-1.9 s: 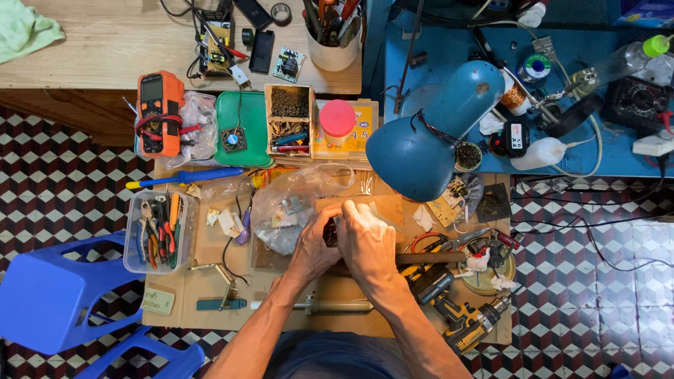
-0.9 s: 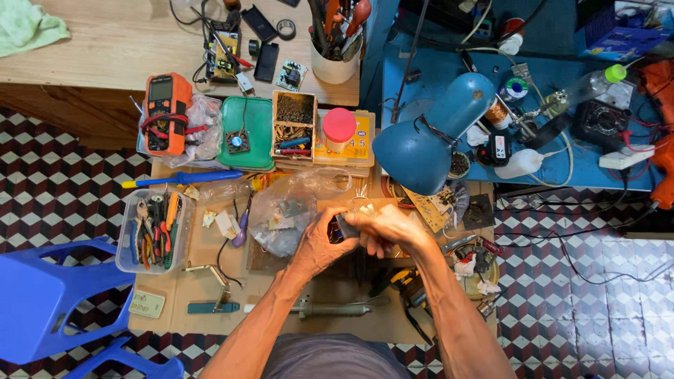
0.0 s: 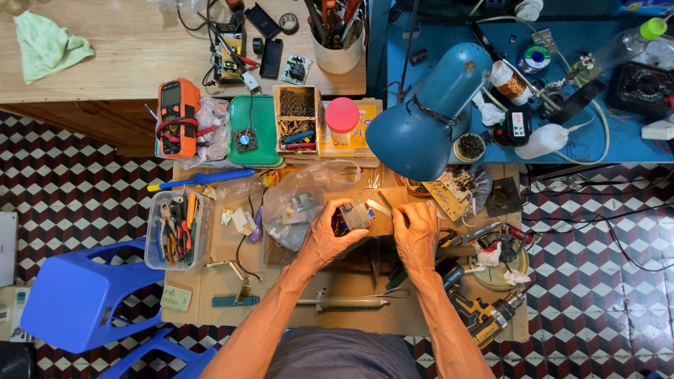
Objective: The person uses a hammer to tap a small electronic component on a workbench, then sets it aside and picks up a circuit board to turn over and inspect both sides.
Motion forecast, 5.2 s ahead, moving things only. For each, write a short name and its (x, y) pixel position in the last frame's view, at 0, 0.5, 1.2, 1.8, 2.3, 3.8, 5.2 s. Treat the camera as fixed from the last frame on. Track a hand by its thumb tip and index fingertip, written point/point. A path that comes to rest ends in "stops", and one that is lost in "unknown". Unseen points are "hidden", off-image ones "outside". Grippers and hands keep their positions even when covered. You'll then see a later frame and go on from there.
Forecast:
thin metal lamination strip: (383, 210) (369, 210) (364, 211) (367, 226) (368, 211) (357, 212) (354, 215)
right hand: (397, 211)/(399, 208) (376, 220)/(380, 216) (367, 223)/(372, 221) (364, 232)/(370, 229) (375, 223)/(381, 220) (364, 223)/(370, 220) (352, 233)/(354, 230)

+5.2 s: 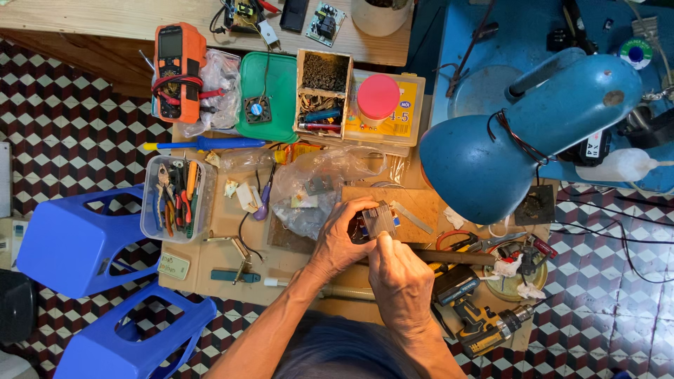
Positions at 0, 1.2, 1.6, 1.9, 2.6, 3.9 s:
wooden-handled hammer: (444, 257) (444, 257) (444, 257) (444, 257) (444, 257) (396, 235)
right hand: (377, 243)/(381, 241) (384, 216)/(391, 212) (379, 207)/(386, 207) (383, 209)/(394, 227) (444, 209)/(431, 222) (389, 249)/(399, 222)

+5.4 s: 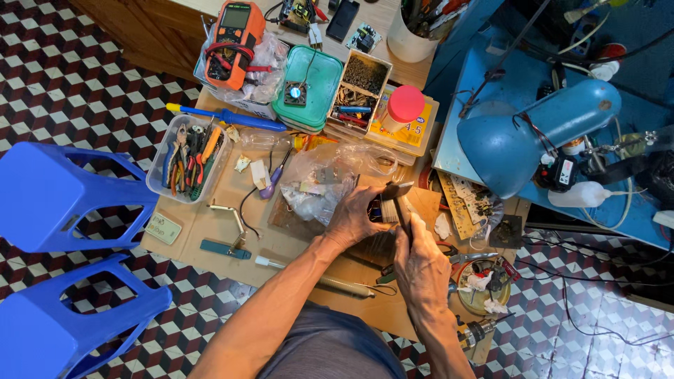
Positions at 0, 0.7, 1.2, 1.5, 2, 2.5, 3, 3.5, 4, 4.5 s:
wooden-handled hammer: (404, 218) (410, 220) (404, 220) (395, 221) (405, 225) (437, 259) (500, 252) stops
thin metal lamination strip: (414, 214) (414, 214) (414, 214) (414, 214) (414, 214) (414, 214) (414, 214) (407, 212) (417, 208) (401, 199)
right hand: (400, 232)/(410, 214) (412, 230)/(422, 216) (405, 229)/(416, 213) (399, 231)/(406, 221) (405, 235)/(415, 221) (420, 271)/(433, 254) (414, 256)/(420, 249) (410, 221)/(416, 217) (415, 214)/(420, 208) (406, 202)/(413, 205)

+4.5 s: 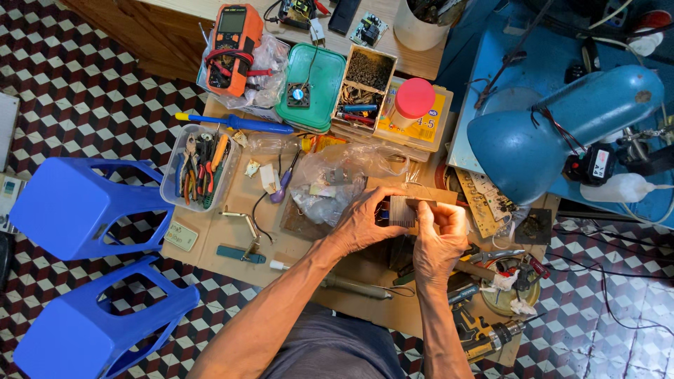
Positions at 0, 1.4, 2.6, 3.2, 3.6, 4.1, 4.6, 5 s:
thin metal lamination strip: (419, 201) (403, 200) hidden hidden hidden hidden hidden hidden
thin metal lamination strip: (422, 211) (422, 211) (422, 211) (420, 209) (436, 210) (411, 201) stops
right hand: (425, 203)/(433, 206) (409, 202)/(416, 212) (434, 196)/(430, 214) (427, 218)/(435, 215) (436, 216)/(438, 210) (420, 203)/(420, 199) stops

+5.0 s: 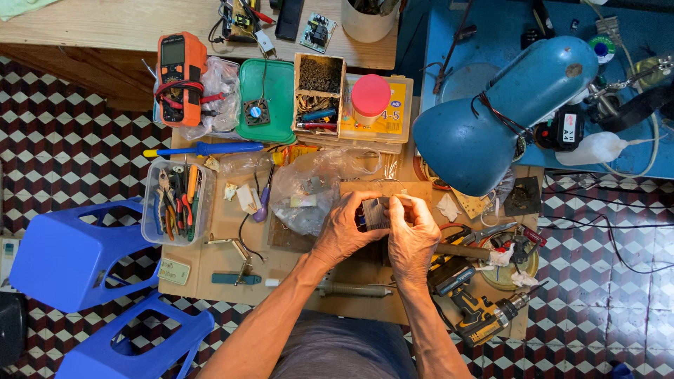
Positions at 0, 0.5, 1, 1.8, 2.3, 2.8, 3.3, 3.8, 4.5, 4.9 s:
thin metal lamination strip: hidden hidden hidden hidden hidden hidden hidden (428, 195) (391, 203) (392, 202)
right hand: (394, 200)/(395, 197) (392, 200)/(393, 198) (391, 201)/(394, 199) (384, 197)/(388, 203) (382, 196)/(385, 212) (381, 197)/(382, 215) (385, 199)/(395, 237) (414, 201)/(434, 188) (401, 207)/(405, 208) (401, 206)/(404, 208)

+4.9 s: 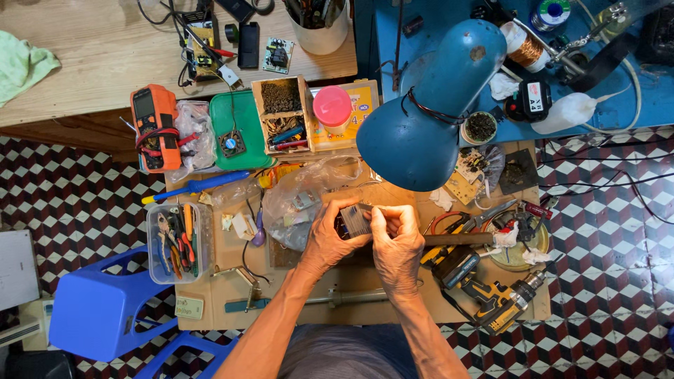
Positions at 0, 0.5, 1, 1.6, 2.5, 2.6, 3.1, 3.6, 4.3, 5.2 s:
left hand: (371, 235)/(353, 200) (371, 234)/(353, 200) (364, 225)/(354, 198) (368, 232)/(352, 201) (372, 234)/(353, 200) (371, 233)/(352, 200) (370, 234)/(352, 200) (372, 233)/(352, 199) (362, 223)/(353, 198) (368, 237)/(352, 202)
right hand: (376, 212)/(380, 213) (368, 211)/(375, 212) (360, 221)/(362, 220) (362, 223)/(367, 221) (372, 221)/(374, 216) (369, 220)/(373, 215) (374, 217)/(377, 217) (372, 217)/(376, 216) (357, 215)/(363, 218) (362, 208)/(365, 214)

